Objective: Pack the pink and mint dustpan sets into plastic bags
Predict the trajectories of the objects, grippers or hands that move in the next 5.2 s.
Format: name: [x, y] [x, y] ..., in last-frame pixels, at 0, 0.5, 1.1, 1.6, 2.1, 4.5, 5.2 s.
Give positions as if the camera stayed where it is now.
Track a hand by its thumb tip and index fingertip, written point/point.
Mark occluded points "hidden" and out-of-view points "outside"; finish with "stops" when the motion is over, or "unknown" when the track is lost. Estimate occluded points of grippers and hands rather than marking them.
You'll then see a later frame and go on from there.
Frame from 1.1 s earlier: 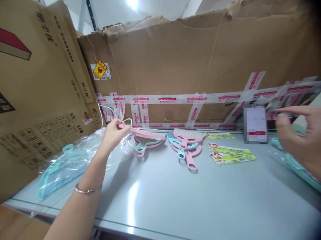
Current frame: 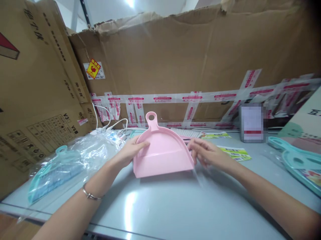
pink dustpan: [162, 153] [165, 161] [164, 160] [163, 162] [162, 160] [180, 185] [169, 167]
pink brush with white bristles: [188, 136] [183, 137] [184, 136] [199, 126] [165, 155] [184, 179] [168, 158]
left hand: [152, 142]/[152, 138] [154, 150]/[157, 146] [154, 150]/[156, 145] [154, 148]/[155, 146] [160, 146]/[158, 145] [175, 163]/[165, 171] [164, 151]/[163, 145]
right hand: [188, 142]/[191, 150] [193, 142]/[189, 143] [194, 143]/[195, 147] [211, 122]/[215, 125] [176, 145]/[179, 149] [172, 141]/[175, 148] [175, 150]/[174, 150]

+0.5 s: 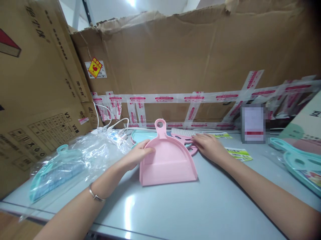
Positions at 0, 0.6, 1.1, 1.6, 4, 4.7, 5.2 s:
pink dustpan: [167, 161] [166, 160] [165, 162] [164, 160] [182, 185] [171, 167] [166, 151]
pink brush with white bristles: [184, 137] [185, 136] [201, 126] [166, 154] [186, 179] [170, 158] [164, 145]
green and yellow label card: [237, 152] [237, 152] [237, 152] [237, 152] [237, 152] [237, 152] [227, 150]
left hand: [156, 150]/[158, 145] [155, 150]/[157, 144] [156, 148]/[157, 146] [162, 146]/[160, 145] [177, 163]/[167, 170] [166, 151]/[164, 145] [160, 144]/[155, 136]
right hand: [194, 142]/[190, 143] [195, 143]/[196, 147] [214, 123]/[217, 125] [178, 145]/[181, 149] [174, 141]/[176, 148] [177, 150]/[176, 149] [239, 154]/[243, 149]

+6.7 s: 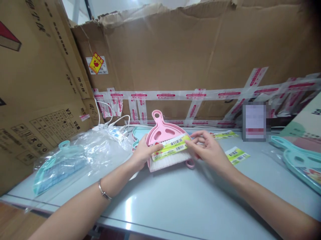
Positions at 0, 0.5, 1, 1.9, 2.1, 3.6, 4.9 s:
pink dustpan: [167, 144] [183, 141] [181, 145] [179, 157] [180, 157] [182, 144] [176, 145]
pink brush with white bristles: [165, 137] [179, 133] [176, 138] [171, 149] [173, 150] [178, 136] [173, 138]
green and yellow label card: [170, 147] [185, 143] [184, 147] [182, 156] [183, 157] [186, 144] [177, 148]
clear plastic bag: [107, 143] [107, 143] [119, 137] [138, 128] [152, 127] [177, 126] [174, 134]
left hand: [165, 144]/[158, 134] [159, 137]/[158, 135] unknown
right hand: [185, 140]/[194, 138] [183, 142]/[185, 136] [184, 144]/[184, 137] [184, 149]/[182, 140] [184, 150]/[182, 141] [186, 145]/[187, 139] [186, 145]/[181, 143]

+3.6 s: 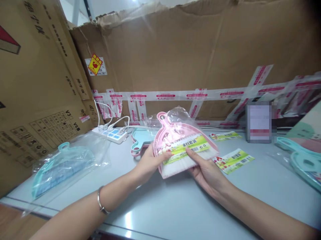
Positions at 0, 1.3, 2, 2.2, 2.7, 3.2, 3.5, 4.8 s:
pink dustpan: [182, 147] [175, 148] [172, 139] [174, 135] [174, 137] [178, 135] [176, 132] [174, 132]
pink brush with white bristles: [177, 139] [173, 141] [171, 133] [173, 127] [173, 132] [176, 127] [175, 124] [173, 125]
green and yellow label card: [185, 148] [176, 151] [172, 141] [173, 138] [174, 139] [176, 136] [174, 138] [171, 138]
clear plastic bag: [176, 129] [173, 137] [172, 134] [173, 132] [173, 141] [176, 137] [174, 135] [173, 132]
left hand: [174, 152]/[169, 142] [165, 149]/[162, 141] [162, 155]/[165, 135] [162, 150]/[163, 139] [161, 143]/[161, 150] [163, 155]/[164, 131] [155, 138]/[156, 136] unknown
right hand: [185, 148]/[186, 141] [186, 147]/[181, 145] [186, 149]/[184, 145] [186, 147]/[187, 148] [187, 144]/[195, 159] [192, 140]/[196, 155] [188, 147]/[190, 158] [188, 155]/[187, 151]

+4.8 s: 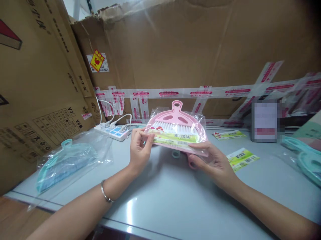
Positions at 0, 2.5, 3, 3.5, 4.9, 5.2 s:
pink dustpan: [177, 130] outside stops
pink brush with white bristles: [176, 123] outside stops
clear plastic bag: [177, 130] outside stops
clear plastic bag: [93, 146] [93, 146] [95, 149] [127, 115] [102, 142] [104, 144]
mint dustpan: [142, 133] [142, 133] [142, 133] [142, 133] [142, 133] [151, 135]
mint brush with blue bristles: hidden [180, 140] [180, 140] [180, 140] [190, 142] [190, 142]

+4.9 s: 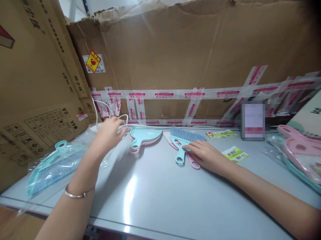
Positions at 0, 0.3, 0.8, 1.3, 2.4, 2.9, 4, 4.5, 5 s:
mint dustpan: [145, 135] [146, 134] [130, 119] [158, 163] [176, 160] [178, 165] [172, 171] [169, 171] [168, 161]
mint brush with blue bristles: [185, 141] [184, 141] [205, 127] [238, 125] [180, 160] [176, 159] [169, 163] [167, 163] [166, 154]
left hand: [127, 132]/[124, 131] [141, 145]/[137, 146] [108, 107]/[103, 96] [150, 124]/[154, 120] [168, 142]/[172, 138] [171, 147]/[172, 141] [167, 145]/[169, 152] [166, 145]/[162, 155] [163, 140]/[164, 142]
right hand: [190, 151]/[183, 151] [191, 149]/[185, 148] [215, 132]/[211, 131] [249, 121]/[250, 119] [187, 147]/[186, 146] [180, 143]/[184, 140] [174, 152]/[172, 157] [174, 151]/[169, 155] [174, 153]/[173, 147]

